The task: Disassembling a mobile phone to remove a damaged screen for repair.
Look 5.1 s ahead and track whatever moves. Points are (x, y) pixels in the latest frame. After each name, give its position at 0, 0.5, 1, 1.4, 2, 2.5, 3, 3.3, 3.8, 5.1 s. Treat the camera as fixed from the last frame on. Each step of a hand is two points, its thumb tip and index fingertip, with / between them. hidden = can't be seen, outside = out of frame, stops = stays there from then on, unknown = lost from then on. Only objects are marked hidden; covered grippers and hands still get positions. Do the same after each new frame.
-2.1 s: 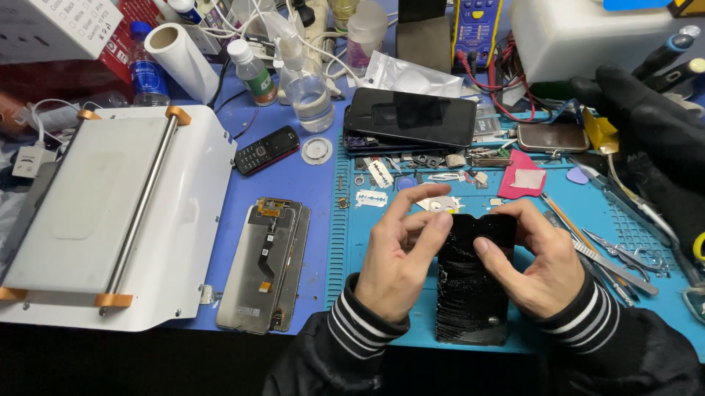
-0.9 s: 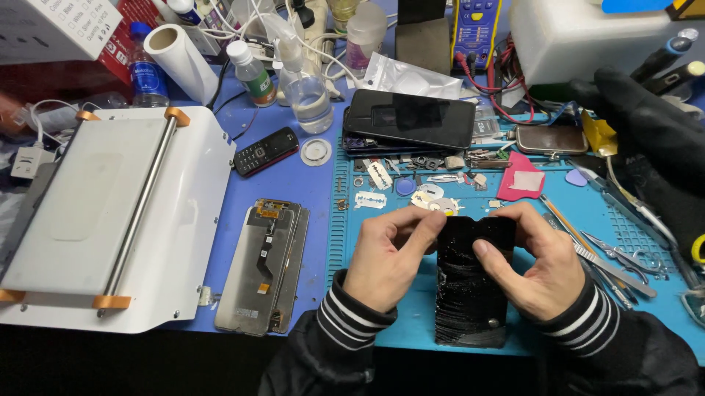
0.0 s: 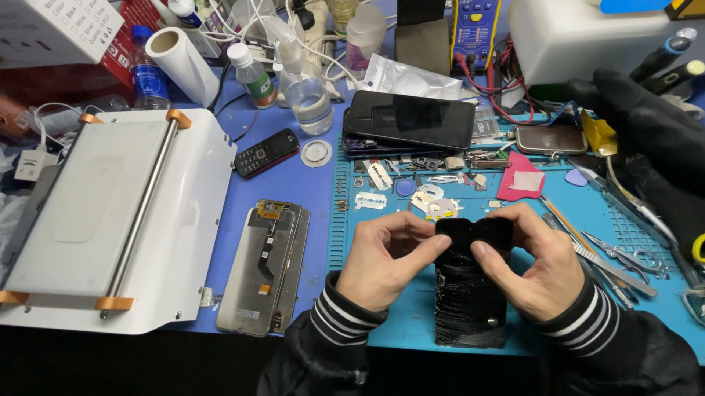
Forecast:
cracked black phone screen: (473, 282) (478, 282) (474, 280) (477, 280) (477, 283) (477, 283) (475, 279) (477, 281) (474, 276) (457, 274)
left hand: (447, 240)/(440, 242) (458, 263)/(443, 258) (446, 230)/(444, 244) (461, 267)/(447, 247) (448, 256)/(442, 248) (457, 257)/(443, 249) (451, 235)/(441, 247) (470, 280)/(445, 246) (445, 250)/(441, 248) (448, 257)/(428, 248)
right hand: (478, 248)/(486, 224) (481, 231)/(480, 213) (459, 251)/(467, 214) (466, 221)/(469, 222) (466, 220)/(470, 226) (470, 235)/(470, 224) (451, 264)/(468, 215) (470, 230)/(468, 220) (473, 215)/(472, 222) (453, 254)/(458, 218)

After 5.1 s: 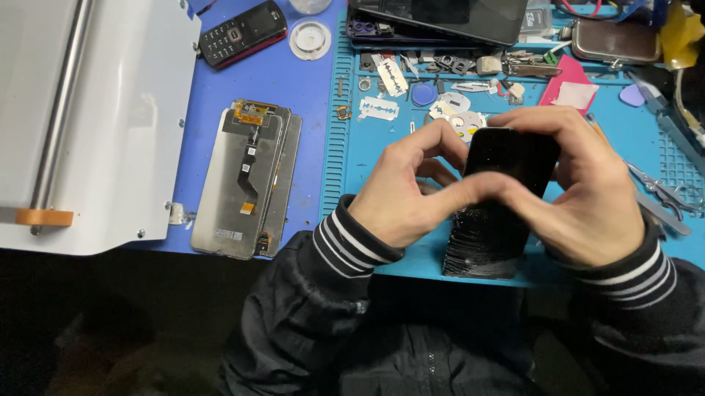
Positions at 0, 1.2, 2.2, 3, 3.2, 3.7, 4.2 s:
left hand: (498, 182)/(466, 169) (508, 215)/(475, 168) (512, 213)/(517, 153) (545, 186)/(525, 161) (546, 190)/(523, 156) (546, 182)/(527, 175) (555, 218)/(540, 163)
right hand: (492, 178)/(508, 131) (497, 189)/(531, 141) (548, 165)/(545, 187) (529, 200)/(521, 177) (520, 228)/(523, 171) (533, 218)/(538, 185) (536, 207)/(536, 179)

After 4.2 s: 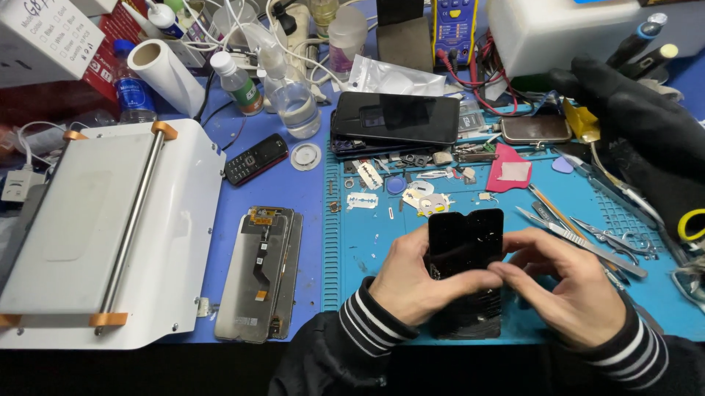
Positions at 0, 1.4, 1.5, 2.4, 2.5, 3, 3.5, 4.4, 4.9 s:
cracked black phone screen: (466, 275) (468, 261) stops
left hand: (497, 277)/(483, 235) (481, 263)/(471, 227) (482, 270)/(472, 225) (455, 228)/(465, 238) (453, 229)/(465, 235) (452, 229)/(459, 241) (450, 228)/(458, 245) (448, 230)/(465, 237) (453, 231)/(463, 241)
right hand: (498, 270)/(493, 247) (506, 281)/(498, 255) (502, 239)/(508, 244) (506, 290)/(502, 228) (501, 208)/(505, 207) (487, 216)/(492, 193) (479, 221)/(489, 176) (505, 293)/(495, 208) (502, 305)/(497, 248)

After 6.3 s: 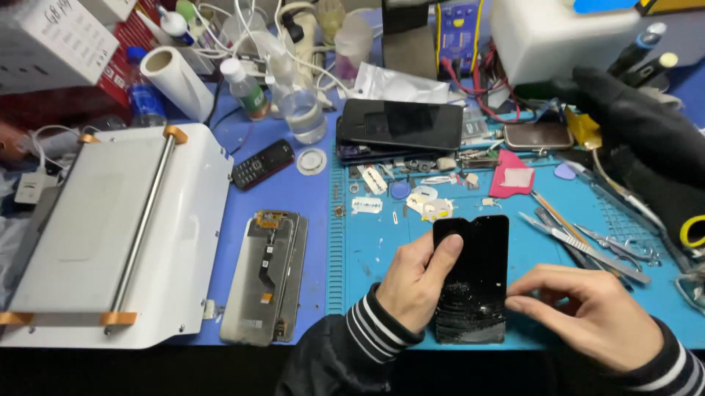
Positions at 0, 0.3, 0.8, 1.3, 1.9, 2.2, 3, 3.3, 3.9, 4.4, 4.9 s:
left hand: (456, 238)/(467, 250) (453, 241)/(462, 258) (454, 241)/(457, 263) (454, 242)/(467, 254) (454, 245)/(472, 252) (454, 241)/(470, 243) (452, 244)/(466, 248) (450, 241)/(463, 252) (448, 242)/(466, 245) (448, 241)/(445, 265) (458, 259)/(455, 261)
right hand: (513, 299)/(507, 299) (504, 277)/(502, 273) (503, 274)/(500, 276) (491, 260)/(495, 267) (485, 267)/(496, 264) (516, 332)/(498, 286) (487, 274)/(488, 261) (518, 292)/(510, 252) (500, 278)/(506, 260) (493, 284)/(499, 275) (487, 292)/(491, 265)

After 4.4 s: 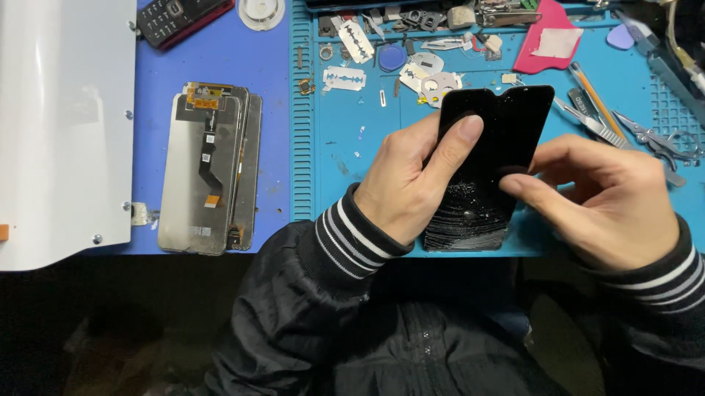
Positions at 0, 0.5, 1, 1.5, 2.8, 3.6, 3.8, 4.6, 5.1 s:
left hand: (472, 127)/(456, 162) (481, 155)/(471, 156) (472, 216)/(456, 161) (462, 196)/(452, 162) (442, 208)/(457, 159) (452, 192)/(454, 186) (439, 159)/(442, 181) (433, 177)/(459, 169) (434, 167)/(455, 154)
right hand: (508, 185)/(516, 174) (497, 196)/(509, 161) (480, 169)/(516, 127) (488, 159)/(512, 125) (450, 148)/(522, 54) (436, 164)/(510, 61) (438, 181)/(516, 61) (448, 162)/(507, 61) (433, 204)/(507, 69)

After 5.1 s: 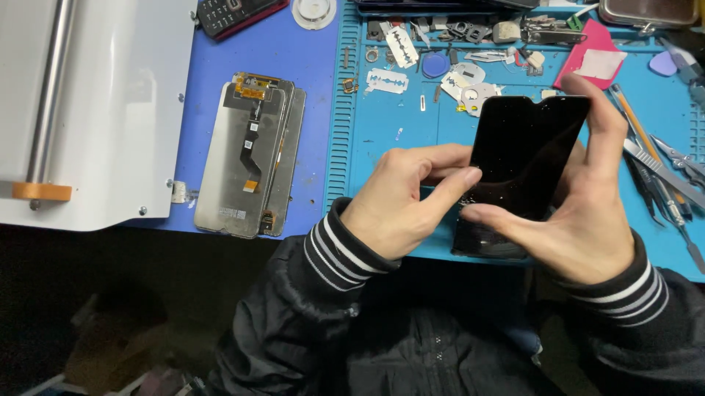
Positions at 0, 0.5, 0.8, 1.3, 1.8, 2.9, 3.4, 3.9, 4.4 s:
left hand: (476, 173)/(497, 162) (488, 169)/(487, 177) (465, 177)/(491, 164) (485, 171)/(481, 173) (482, 132)/(490, 153) (502, 214)/(496, 167) (486, 184)/(489, 177) (453, 147)/(478, 143) (488, 179)/(487, 165)
right hand: (469, 209)/(562, 83) (504, 185)/(552, 106) (504, 186)/(560, 122) (505, 191)/(555, 125) (502, 187)/(550, 119) (508, 189)/(560, 120) (508, 190)/(560, 121) (509, 183)/(570, 114) (507, 183)/(567, 114)

